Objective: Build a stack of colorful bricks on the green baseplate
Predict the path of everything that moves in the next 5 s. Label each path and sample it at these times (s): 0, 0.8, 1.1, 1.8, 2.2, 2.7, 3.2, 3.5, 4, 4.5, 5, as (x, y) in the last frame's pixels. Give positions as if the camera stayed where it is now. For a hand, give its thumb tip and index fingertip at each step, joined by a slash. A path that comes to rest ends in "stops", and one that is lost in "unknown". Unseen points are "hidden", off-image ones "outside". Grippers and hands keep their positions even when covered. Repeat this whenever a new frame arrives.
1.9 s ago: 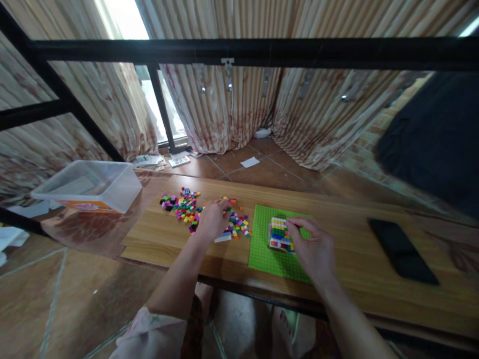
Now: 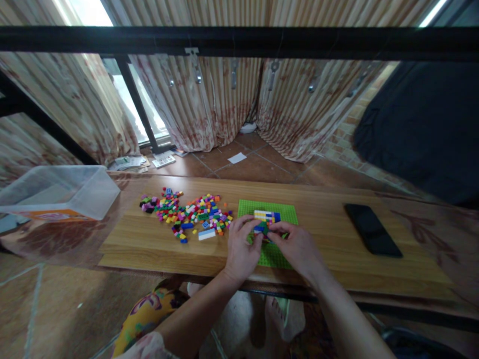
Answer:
left hand: (259, 233)/(262, 223) (256, 240)/(266, 232) (258, 243)/(266, 235) (256, 238)/(262, 234) (248, 234)/(256, 229) (246, 233)/(254, 229) (227, 219)/(235, 215) (194, 217)/(201, 212) (179, 231)/(187, 225) (192, 224)/(192, 230) (190, 221)/(191, 218)
right hand: (270, 232)/(267, 231) (269, 234)/(268, 233) (269, 234)/(265, 233) (268, 231)/(266, 231) (266, 225)/(267, 231) (262, 226)/(267, 230) (273, 216)/(271, 227) (273, 215)/(272, 226) (268, 218)/(269, 226) (266, 219)/(267, 225) (264, 221)/(265, 227)

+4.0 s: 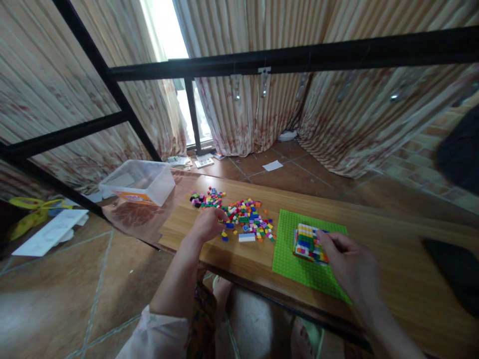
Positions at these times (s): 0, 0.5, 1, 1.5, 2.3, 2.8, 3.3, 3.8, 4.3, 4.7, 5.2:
small pink brick: hidden hidden hidden hidden hidden hidden (252, 205) (292, 230) (300, 235) (303, 239) (310, 243)
left hand: (222, 227)/(228, 223) (234, 223)/(233, 228) (232, 220)/(232, 217) (224, 216)/(229, 213) (267, 206)/(267, 202) (248, 215)/(252, 219) (254, 209)/(255, 209) (297, 234)/(294, 232) (301, 237)/(305, 240) (300, 241)/(310, 238) (307, 243)/(312, 247)
right hand: (319, 233)/(316, 241) (316, 234)/(314, 240) (313, 235)/(312, 242) (311, 235)/(309, 242) (301, 239)/(298, 246) (300, 242)/(299, 249) (293, 236)/(291, 243) (341, 222)/(332, 230) (339, 225)/(330, 233) (333, 225)/(327, 235) (330, 226)/(324, 234)

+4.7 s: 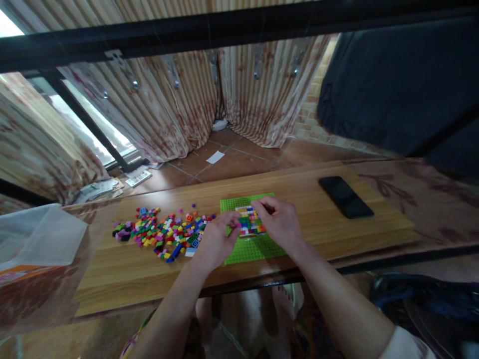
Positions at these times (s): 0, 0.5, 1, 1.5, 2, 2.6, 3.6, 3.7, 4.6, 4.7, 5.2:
small green brick: hidden hidden hidden hidden hidden hidden hidden (201, 224) (234, 219) (235, 220) (241, 227)
left hand: (238, 229)/(245, 221) (244, 228)/(249, 229) (246, 228)/(248, 224) (246, 228)/(248, 232) (245, 231)/(248, 234) (209, 218)/(215, 216) (199, 229)/(208, 227) (201, 228)/(209, 226) (236, 224)/(237, 227) (237, 225)/(238, 228) (227, 225)/(229, 228)
right hand: (255, 203)/(255, 213) (254, 205)/(253, 213) (253, 205)/(252, 214) (251, 206)/(251, 215) (250, 207)/(250, 217) (249, 209)/(250, 217) (245, 212)/(247, 219) (245, 212)/(246, 219) (235, 220)/(235, 223) (236, 220)/(235, 221) (242, 229)/(242, 231)

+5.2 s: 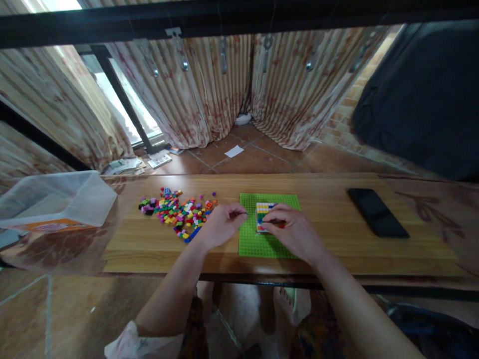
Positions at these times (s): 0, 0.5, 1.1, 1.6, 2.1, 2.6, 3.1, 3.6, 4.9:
left hand: (248, 217)/(248, 220) (259, 222)/(258, 223) (260, 225)/(260, 226) (260, 225)/(261, 226) (256, 224)/(257, 224) (262, 225)/(263, 222) (252, 224)/(255, 223) (253, 229)/(260, 232) (222, 211)/(229, 212)
right hand: (262, 223)/(262, 226) (262, 225)/(260, 227) (265, 224)/(263, 226) (265, 221)/(264, 227) (265, 221)/(263, 227) (258, 220)/(253, 218) (260, 220)/(255, 222) (258, 223)/(256, 225) (265, 222)/(259, 219)

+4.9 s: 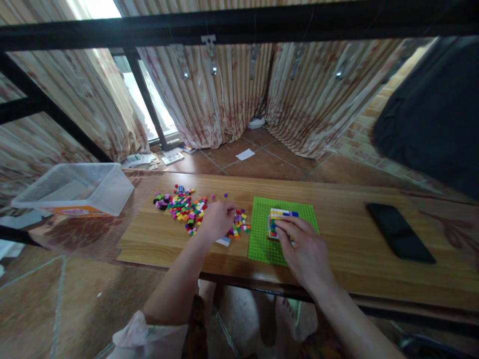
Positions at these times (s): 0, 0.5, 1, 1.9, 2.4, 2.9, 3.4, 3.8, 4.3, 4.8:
small purple brick: hidden hidden hidden (278, 219) (288, 217) (287, 223) (287, 224) hidden hidden hidden
left hand: (234, 213)/(241, 215) (241, 210)/(245, 214) (241, 206)/(243, 209) (279, 224)/(278, 221) (281, 223)/(290, 210) (285, 225)/(295, 213) (284, 226)/(295, 214) (274, 216)/(283, 207) (272, 215)/(280, 209) (270, 221)/(279, 212)
right hand: (279, 228)/(273, 225) (282, 225)/(275, 225) (300, 215)/(293, 216) (301, 215)/(292, 215) (302, 218)/(293, 218) (294, 226)/(287, 226) (294, 227)/(286, 230) (290, 228)/(285, 230) stops

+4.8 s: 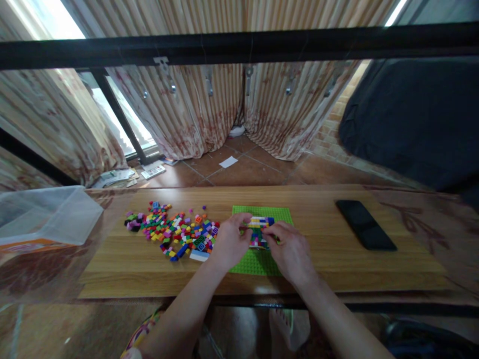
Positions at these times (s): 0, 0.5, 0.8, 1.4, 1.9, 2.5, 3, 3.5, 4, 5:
left hand: (247, 232)/(255, 221) (248, 233)/(255, 221) (248, 233)/(256, 221) (247, 230)/(253, 221) (247, 231)/(254, 223) (247, 231)/(254, 223) (247, 228)/(251, 221) (261, 231)/(251, 215) (201, 221)/(209, 210) (253, 227)/(254, 221)
right hand: (266, 233)/(261, 237) (266, 238)/(261, 243) (267, 237)/(260, 241) (268, 233)/(264, 233) (266, 234)/(262, 237) (265, 232)/(261, 238) (280, 221)/(274, 221) (279, 221)/(276, 221) (273, 224)/(271, 223) (265, 230)/(261, 221)

